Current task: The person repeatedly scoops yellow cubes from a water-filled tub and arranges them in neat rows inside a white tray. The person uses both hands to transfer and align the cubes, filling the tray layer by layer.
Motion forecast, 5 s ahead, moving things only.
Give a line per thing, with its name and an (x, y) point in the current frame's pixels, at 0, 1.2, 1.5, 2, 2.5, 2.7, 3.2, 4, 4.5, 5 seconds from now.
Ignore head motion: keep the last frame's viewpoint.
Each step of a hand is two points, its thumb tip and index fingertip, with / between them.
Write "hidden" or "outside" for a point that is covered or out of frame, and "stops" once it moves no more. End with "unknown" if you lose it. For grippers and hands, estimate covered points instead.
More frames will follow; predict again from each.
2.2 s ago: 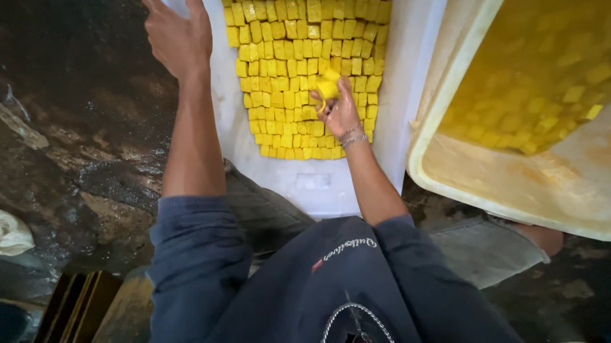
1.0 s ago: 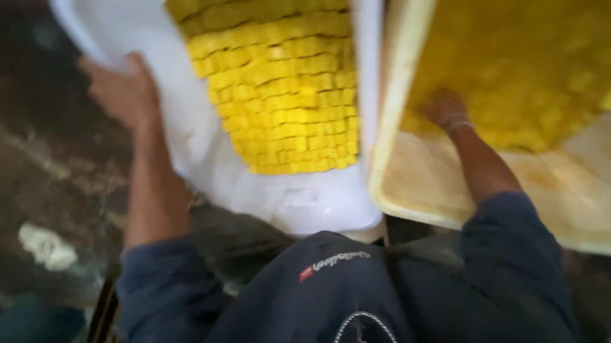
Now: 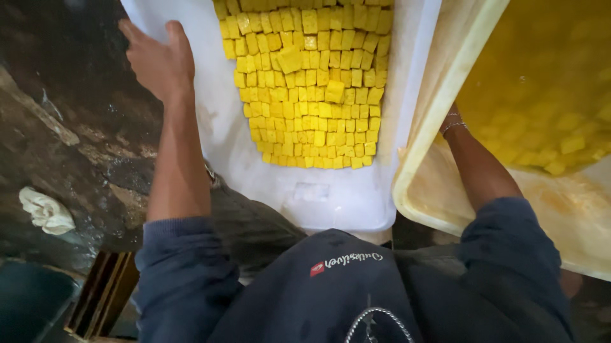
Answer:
handful of yellow cubes: hidden (337, 155) (316, 67) outside outside hidden hidden hidden hidden hidden
left hand: (169, 24)/(126, 19) (178, 13)/(141, 14) (174, 11)/(139, 11) outside outside outside outside outside outside outside
right hand: (418, 104)/(421, 96) (347, 141)/(351, 110) (307, 68)/(323, 52) outside outside outside (370, 31)/(374, 13) outside outside (305, 57)/(311, 32)

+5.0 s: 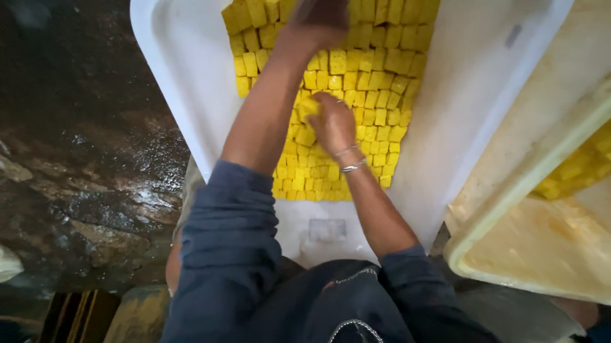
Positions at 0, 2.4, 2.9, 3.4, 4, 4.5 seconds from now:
yellow cube: (305, 135) (305, 135) (305, 135) (305, 135) (305, 135) (315, 72)
right hand: (311, 111)/(318, 88) (342, 14)/(345, 13) (316, 135)/(322, 120) (308, 10)/outside (309, 51)/(312, 41) (303, 85)/(314, 67)

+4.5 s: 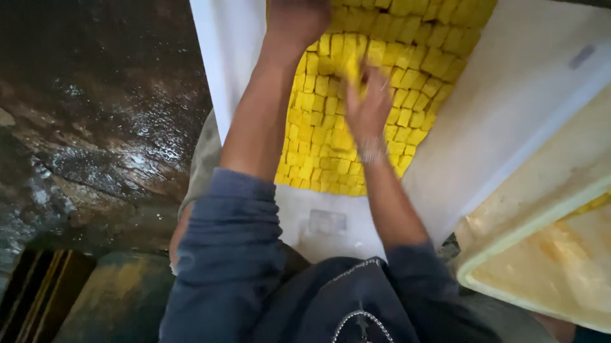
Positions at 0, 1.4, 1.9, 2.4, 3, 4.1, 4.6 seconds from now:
yellow cube: (342, 139) (334, 138) (329, 9) hidden hidden hidden hidden
yellow cube: hidden hidden hidden hidden hidden outside (320, 53)
right hand: (344, 83)/(359, 67) (338, 137)/(343, 125) (340, 42)/(355, 28) (318, 15)/outside (344, 211)/(346, 202) outside (331, 82)/(333, 39)

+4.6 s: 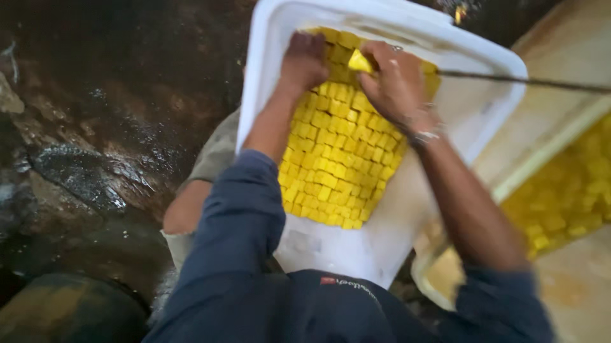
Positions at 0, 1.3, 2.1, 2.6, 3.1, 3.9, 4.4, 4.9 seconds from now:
left hand: (322, 65)/(319, 39) (314, 71)/(303, 48) (438, 167)/(454, 133) unknown
right hand: (362, 79)/(368, 56) (291, 42)/(299, 24) (542, 275)/(549, 271) (482, 199)/(494, 189) (559, 205)/(565, 198) (534, 168)/(526, 173) (551, 153)/(546, 162) (523, 169)/(542, 148)

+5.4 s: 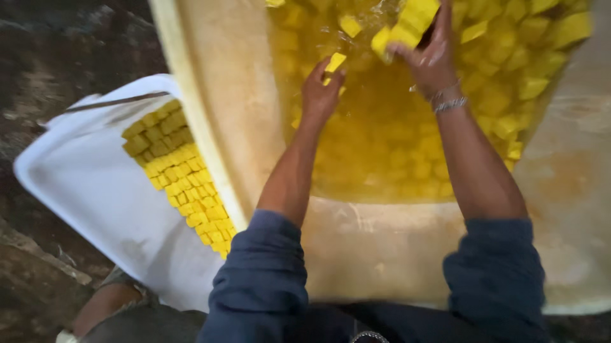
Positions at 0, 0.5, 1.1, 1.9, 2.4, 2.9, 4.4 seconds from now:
handful of yellow cubes: (409, 24) (295, 258) outside (301, 265) (282, 280) (287, 282) hidden
handful of yellow cubes: (334, 65) (245, 247) outside (274, 278) (271, 284) (277, 284) hidden
left hand: (342, 74)/(333, 60) (246, 270)/(245, 225) outside (280, 280)/(275, 277) (282, 293)/(280, 286) (283, 290)/(278, 278) (323, 202)/(324, 192)
right hand: (388, 48)/outside (296, 273)/(303, 274) outside (293, 274)/(301, 261) (290, 290)/(285, 279) (286, 291)/(289, 288) (417, 175)/(413, 161)

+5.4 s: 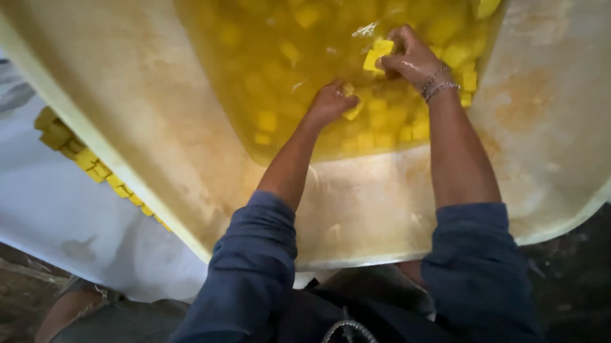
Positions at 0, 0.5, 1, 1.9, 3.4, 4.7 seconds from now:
handful of yellow cubes: (378, 55) (340, 41) (350, 107) (254, 280) (239, 235) (261, 230)
handful of yellow cubes: (350, 103) (328, 83) (301, 145) (232, 274) (229, 229) (240, 236)
left hand: (353, 100)/(349, 81) (321, 34)/(345, 44) (282, 130)/(301, 107) (211, 273)/(234, 258) (220, 227)/(232, 228) (238, 240)/(238, 238)
right hand: (379, 62)/(388, 41) (335, 54)/(348, 31) (329, 158)/(368, 121) (235, 334)/(231, 330) (238, 243)/(234, 238) (237, 217)/(233, 206)

